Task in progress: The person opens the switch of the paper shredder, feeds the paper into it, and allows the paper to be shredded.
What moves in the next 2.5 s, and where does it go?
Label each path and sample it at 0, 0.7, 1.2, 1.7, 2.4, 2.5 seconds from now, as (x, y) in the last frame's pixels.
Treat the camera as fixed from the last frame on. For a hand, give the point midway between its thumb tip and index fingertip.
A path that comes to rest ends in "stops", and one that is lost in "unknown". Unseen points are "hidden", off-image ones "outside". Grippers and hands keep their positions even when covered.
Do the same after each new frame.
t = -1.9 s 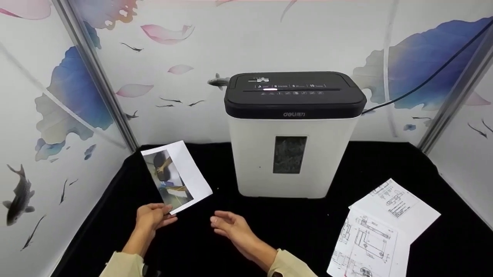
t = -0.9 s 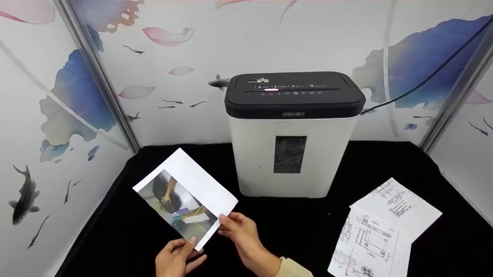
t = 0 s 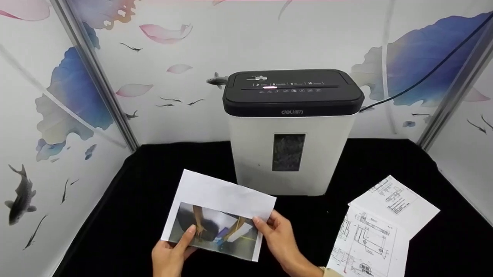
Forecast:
paper sheet with color photo: (219, 215) (247, 219) (265, 218) (284, 200) (297, 152) hidden
left hand: (194, 223) (210, 226) (229, 224) (246, 205) (254, 158) unknown
right hand: (257, 215) (284, 212) (303, 207) (323, 192) (342, 146) unknown

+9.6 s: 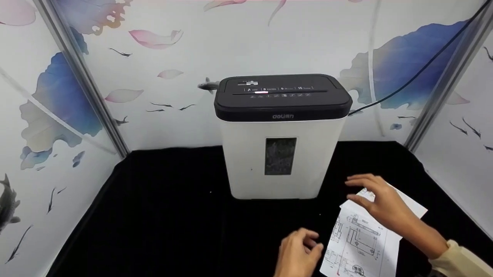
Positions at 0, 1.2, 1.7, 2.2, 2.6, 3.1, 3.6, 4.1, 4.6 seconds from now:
paper sheet with large technical drawing: (362, 246) (362, 246) (362, 242) (354, 243) (336, 235) (328, 229) (317, 218) (307, 216) (301, 205)
right hand: (350, 190) (372, 227) (374, 228) (379, 230) (371, 227) (367, 223) (360, 216) (355, 215) (350, 205)

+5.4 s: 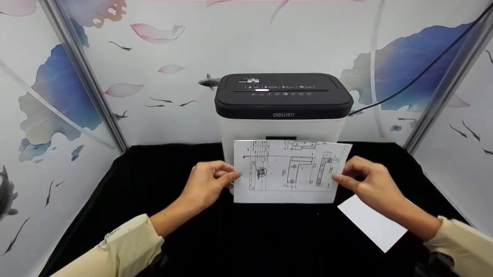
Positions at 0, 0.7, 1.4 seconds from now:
paper sheet with large technical drawing: (289, 172) (287, 126) (291, 67)
left hand: (243, 175) (240, 133) (241, 75)
right hand: (339, 178) (339, 133) (344, 75)

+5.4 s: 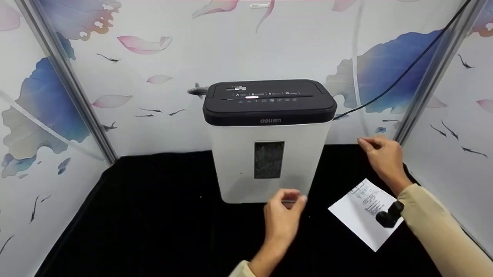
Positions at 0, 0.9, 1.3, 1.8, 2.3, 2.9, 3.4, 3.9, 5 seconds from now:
paper sheet with small diagram and text: (367, 213) (367, 213) (369, 213) (368, 213) (367, 213) (361, 215) (346, 211) (337, 206) (296, 185)
left hand: (306, 195) (348, 232) (349, 229) (355, 227) (357, 233) (342, 231) (321, 224) (305, 217) (255, 198)
right hand: (361, 141) (389, 188) (395, 199) (393, 204) (393, 205) (395, 203) (386, 206) (379, 207) (340, 188)

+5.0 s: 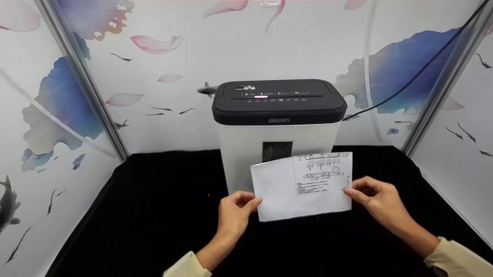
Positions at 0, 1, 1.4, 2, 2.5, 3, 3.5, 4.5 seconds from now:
paper sheet with small diagram and text: (303, 186) (274, 116) (274, 94) (273, 68) (272, 67) (275, 72) (279, 75) (276, 85)
left hand: (262, 197) (232, 130) (231, 107) (231, 81) (232, 77) (234, 84) (238, 87) (241, 94)
right hand: (349, 190) (326, 125) (326, 103) (322, 81) (318, 79) (318, 80) (321, 84) (319, 91)

